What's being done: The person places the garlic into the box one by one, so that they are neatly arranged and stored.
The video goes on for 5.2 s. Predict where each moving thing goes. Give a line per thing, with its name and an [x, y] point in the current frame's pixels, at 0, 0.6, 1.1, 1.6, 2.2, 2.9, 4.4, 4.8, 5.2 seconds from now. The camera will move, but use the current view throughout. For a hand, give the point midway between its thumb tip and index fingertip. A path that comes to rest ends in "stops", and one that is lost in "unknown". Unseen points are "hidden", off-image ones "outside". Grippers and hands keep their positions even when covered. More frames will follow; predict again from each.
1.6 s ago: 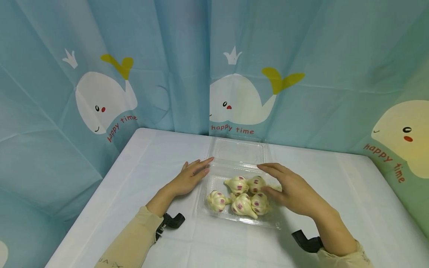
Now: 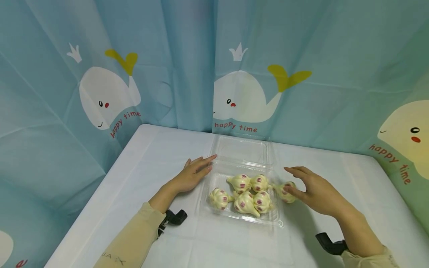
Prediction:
garlic bulb: [288, 192] [288, 192] [287, 191] [287, 191] [289, 189] [295, 187] [289, 173] [282, 172] [274, 171]
right hand: [292, 178] [293, 183] [292, 185] [290, 186] [292, 186] [298, 184] [292, 172] [286, 172] [277, 172]

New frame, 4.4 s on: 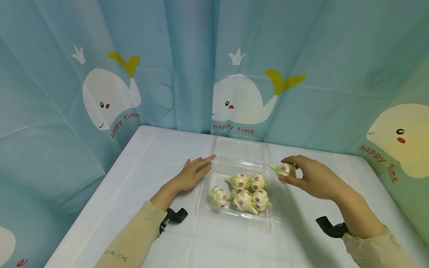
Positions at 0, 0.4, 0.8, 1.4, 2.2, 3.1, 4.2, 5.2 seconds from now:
garlic bulb: [286, 171] [279, 170] [271, 169] [259, 169] [243, 171] [233, 175] [223, 178] [224, 180]
right hand: [288, 170] [282, 170] [274, 170] [264, 172] [248, 173] [237, 176] [229, 178] [229, 175]

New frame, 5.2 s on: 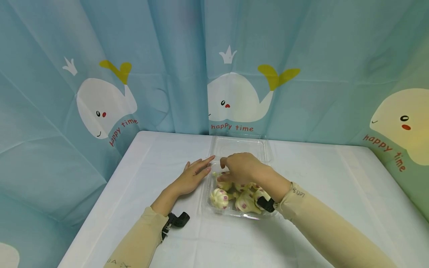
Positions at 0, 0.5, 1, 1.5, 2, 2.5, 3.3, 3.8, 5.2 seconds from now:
right hand: [229, 175] [232, 172] [237, 169] [245, 165] [255, 162] [262, 161] [275, 160] [281, 162] [279, 165]

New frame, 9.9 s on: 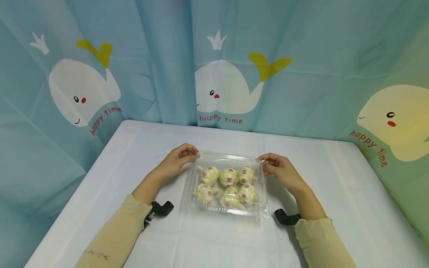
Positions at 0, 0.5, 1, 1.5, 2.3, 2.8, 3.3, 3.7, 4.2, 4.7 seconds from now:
left hand: [205, 154] [199, 156] [196, 175] [194, 193] [196, 202] stops

